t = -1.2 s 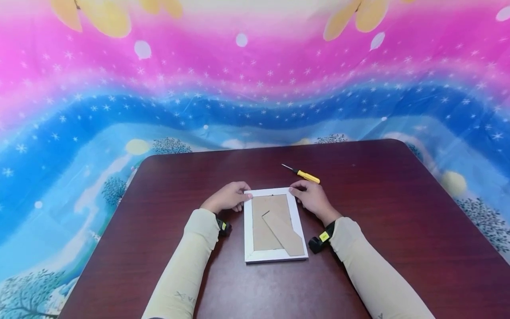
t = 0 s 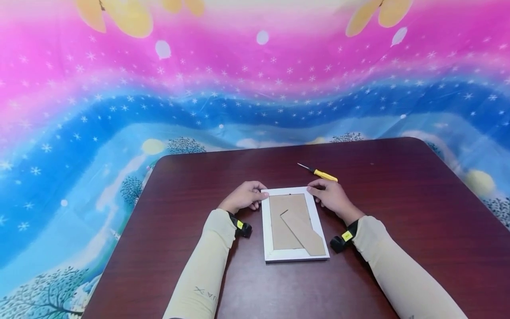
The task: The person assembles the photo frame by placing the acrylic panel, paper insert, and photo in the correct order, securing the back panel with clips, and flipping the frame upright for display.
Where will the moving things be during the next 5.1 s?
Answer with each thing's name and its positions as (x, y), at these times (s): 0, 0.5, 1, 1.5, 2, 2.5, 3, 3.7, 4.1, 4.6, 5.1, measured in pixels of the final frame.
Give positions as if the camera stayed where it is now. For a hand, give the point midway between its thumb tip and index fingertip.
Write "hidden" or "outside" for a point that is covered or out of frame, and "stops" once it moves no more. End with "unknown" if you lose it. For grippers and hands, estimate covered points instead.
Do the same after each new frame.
yellow-handled screwdriver: (318, 173) (318, 173) (318, 173) (316, 171) (315, 171) (315, 171) (316, 172) (318, 174) (316, 178) (316, 184) (313, 187)
right hand: (310, 188) (309, 186) (316, 174) (312, 167) (309, 165) (313, 171) (316, 172) (316, 175) (316, 180) (316, 185) (313, 188)

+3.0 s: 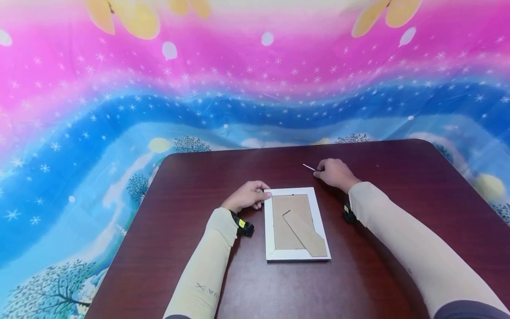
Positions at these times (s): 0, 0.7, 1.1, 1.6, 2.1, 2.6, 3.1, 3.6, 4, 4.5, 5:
yellow-handled screwdriver: (320, 173) (322, 175) (320, 179) (320, 185) (317, 188) (314, 189) (312, 191) stops
right hand: (320, 173) (320, 176) (320, 181) (319, 186) (316, 189) (313, 189) (312, 191) (312, 195) stops

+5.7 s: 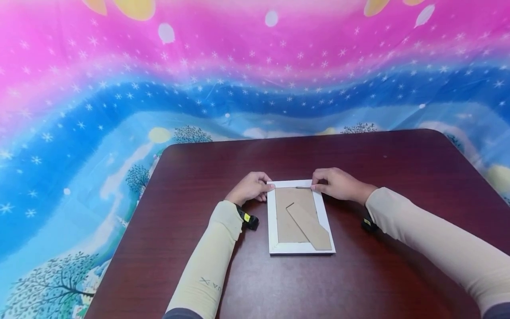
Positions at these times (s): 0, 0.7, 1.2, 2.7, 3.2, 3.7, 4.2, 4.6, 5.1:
yellow-handled screwdriver: (316, 186) (316, 187) (316, 187) (322, 185) (323, 187) (327, 189) (333, 193) (341, 194) (344, 199)
right hand: (315, 189) (315, 191) (316, 192) (321, 190) (322, 188) (325, 190) (332, 192) (340, 192) (344, 199)

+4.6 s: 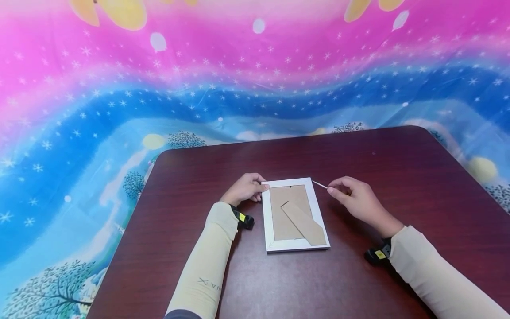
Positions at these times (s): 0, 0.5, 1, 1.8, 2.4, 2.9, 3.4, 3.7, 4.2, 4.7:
yellow-handled screwdriver: (332, 191) (335, 195) (333, 206) (329, 209) (327, 209) (327, 208) (327, 208) (327, 208) (322, 210) (332, 207)
right hand: (332, 188) (335, 195) (331, 206) (331, 209) (330, 208) (329, 208) (330, 208) (330, 208) (324, 211) (328, 207)

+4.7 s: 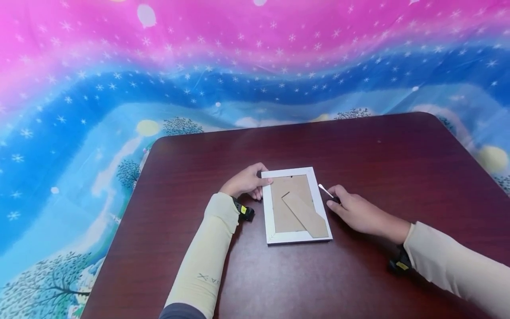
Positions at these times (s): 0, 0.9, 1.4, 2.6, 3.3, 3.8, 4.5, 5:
yellow-handled screwdriver: (335, 198) (331, 213) (325, 217) (324, 216) (324, 216) (323, 216) (324, 214) (326, 212)
right hand: (331, 198) (330, 210) (326, 213) (323, 214) (322, 214) (323, 216) (325, 214) (327, 212)

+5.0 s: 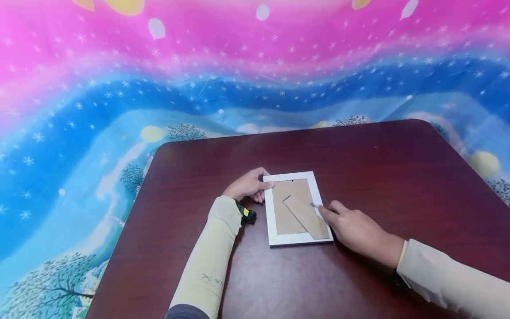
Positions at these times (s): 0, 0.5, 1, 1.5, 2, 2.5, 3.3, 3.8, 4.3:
yellow-handled screwdriver: (327, 214) (327, 212) (327, 208) (323, 201) (319, 207) (317, 214) (319, 229) stops
right hand: (327, 214) (325, 212) (327, 205) (324, 203) (319, 209) (316, 217) (318, 231) (320, 233) (321, 235)

